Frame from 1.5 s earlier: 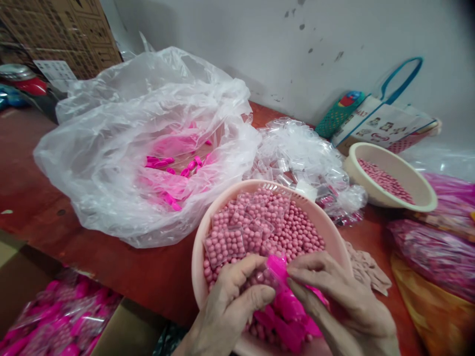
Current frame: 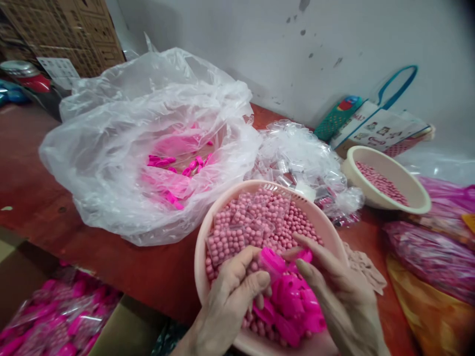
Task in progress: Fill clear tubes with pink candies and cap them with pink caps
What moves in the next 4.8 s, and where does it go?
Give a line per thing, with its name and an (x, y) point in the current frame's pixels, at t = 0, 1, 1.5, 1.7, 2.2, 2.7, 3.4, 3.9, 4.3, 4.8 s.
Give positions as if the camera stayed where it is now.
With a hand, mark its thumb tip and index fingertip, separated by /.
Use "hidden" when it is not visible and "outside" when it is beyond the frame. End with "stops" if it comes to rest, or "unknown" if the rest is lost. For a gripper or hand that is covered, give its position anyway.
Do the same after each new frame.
clear tube of pink candies: (258, 278) (251, 287) hidden hidden hidden hidden hidden hidden hidden hidden
pink flip cap: (273, 262) (260, 262) hidden hidden hidden hidden hidden hidden hidden hidden
clear tube of pink candies: hidden hidden (273, 246) (274, 246) (269, 267) (254, 261) (252, 269) (253, 273) (252, 272) (250, 271)
pink flip cap: hidden hidden hidden hidden hidden hidden (279, 263) (277, 266) (270, 265) (266, 264)
left hand: (272, 271)/(276, 273) (251, 276)/(251, 244) unknown
right hand: (298, 267)/(294, 242) (281, 290)/(298, 241) (284, 255)/(279, 242) (278, 252)/(273, 250) (280, 268)/(275, 262) (272, 276)/(264, 285) (275, 268)/(279, 261) (280, 269)/(279, 276) (282, 277)/(276, 261) (280, 284)/(278, 257)

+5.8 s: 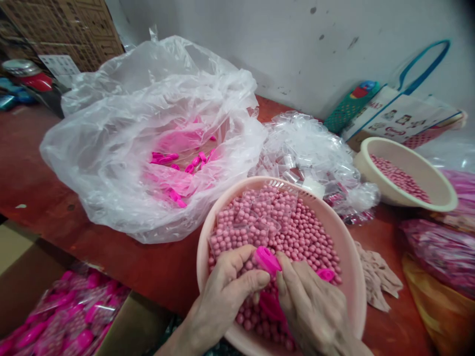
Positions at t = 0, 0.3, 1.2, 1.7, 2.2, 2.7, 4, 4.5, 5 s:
clear tube of pink candies: (253, 269) (254, 271) (251, 278) (258, 275) (258, 279) (256, 275) hidden hidden hidden
pink flip cap: (268, 261) (269, 263) (262, 264) (274, 265) (272, 272) (270, 256) hidden hidden hidden
clear tube of pink candies: hidden hidden hidden hidden hidden hidden (284, 233) (278, 273) (266, 270)
left hand: (273, 274)/(270, 283) (270, 276)/(270, 282) (259, 277)/(267, 279) (273, 276)/(277, 284) (272, 282)/(275, 279) (269, 266)/(273, 240) unknown
right hand: (282, 282)/(285, 255) (288, 289)/(278, 259) (276, 283)/(268, 259) (295, 267)/(298, 246) (273, 293)/(275, 245) (257, 289)/(277, 237) (298, 236)/(293, 246) (316, 276)/(304, 267) (312, 266)/(310, 281)

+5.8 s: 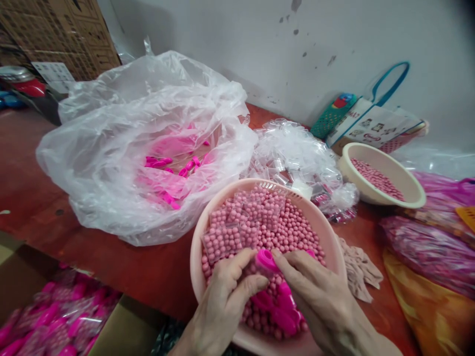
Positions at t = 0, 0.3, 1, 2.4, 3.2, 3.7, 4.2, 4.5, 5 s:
clear tube of pink candies: (254, 271) (253, 273) (253, 273) (248, 273) (244, 269) hidden hidden hidden hidden
pink flip cap: (267, 261) (265, 261) (263, 254) (257, 259) (253, 252) hidden hidden hidden hidden
clear tube of pink candies: hidden hidden hidden hidden hidden (250, 237) (254, 238) (251, 256) (249, 262)
left hand: (262, 275)/(264, 255) (265, 273)/(266, 278) (260, 265)/(261, 239) (250, 269)/(251, 245) (255, 260)/(258, 240) unknown
right hand: (295, 284)/(274, 256) (296, 282)/(276, 251) (256, 298)/(269, 244) (248, 285)/(264, 245) (236, 284)/(251, 237) (297, 249)/(292, 234) (267, 240)/(263, 249) (270, 264)/(271, 269) (306, 261)/(299, 273)

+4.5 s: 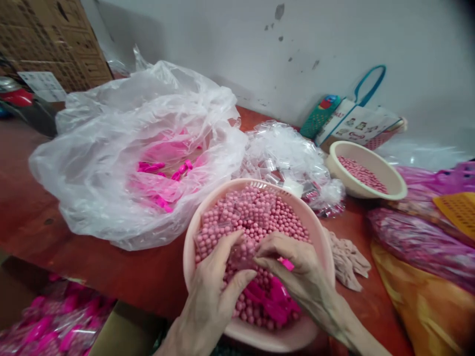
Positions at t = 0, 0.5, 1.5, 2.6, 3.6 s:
clear tube of pink candies: (243, 253) (242, 259) (239, 259) (236, 260) (237, 267)
left hand: (243, 266)/(244, 239) (246, 261)/(248, 257) (244, 260)/(252, 258) (243, 258)/(248, 238) (240, 264)/(239, 233)
right hand: (260, 258)/(260, 263) (296, 255)/(290, 267) (275, 263)/(255, 253) (269, 243)/(267, 233) (259, 255)/(246, 246)

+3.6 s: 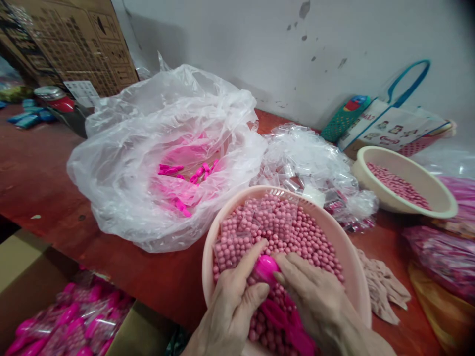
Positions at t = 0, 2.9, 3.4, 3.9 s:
left hand: (263, 282)/(259, 245) outside unknown

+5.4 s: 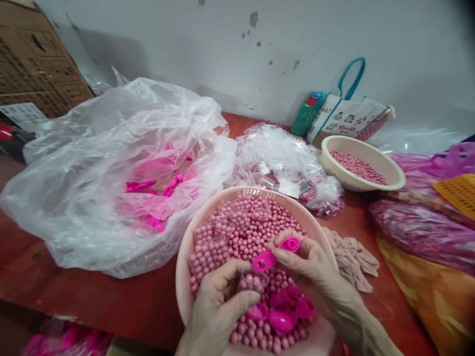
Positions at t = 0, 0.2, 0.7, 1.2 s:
clear tube of pink candies: (252, 283) (243, 282) stops
pink flip cap: (267, 259) (259, 266) (251, 272) (252, 271)
left hand: (258, 293)/(260, 275) (256, 293)/(259, 272) (254, 285)/(259, 271) (247, 287)/(250, 264)
right hand: (274, 254)/(275, 249) (265, 261)/(270, 256) (265, 279)/(257, 276) (264, 286)/(255, 270)

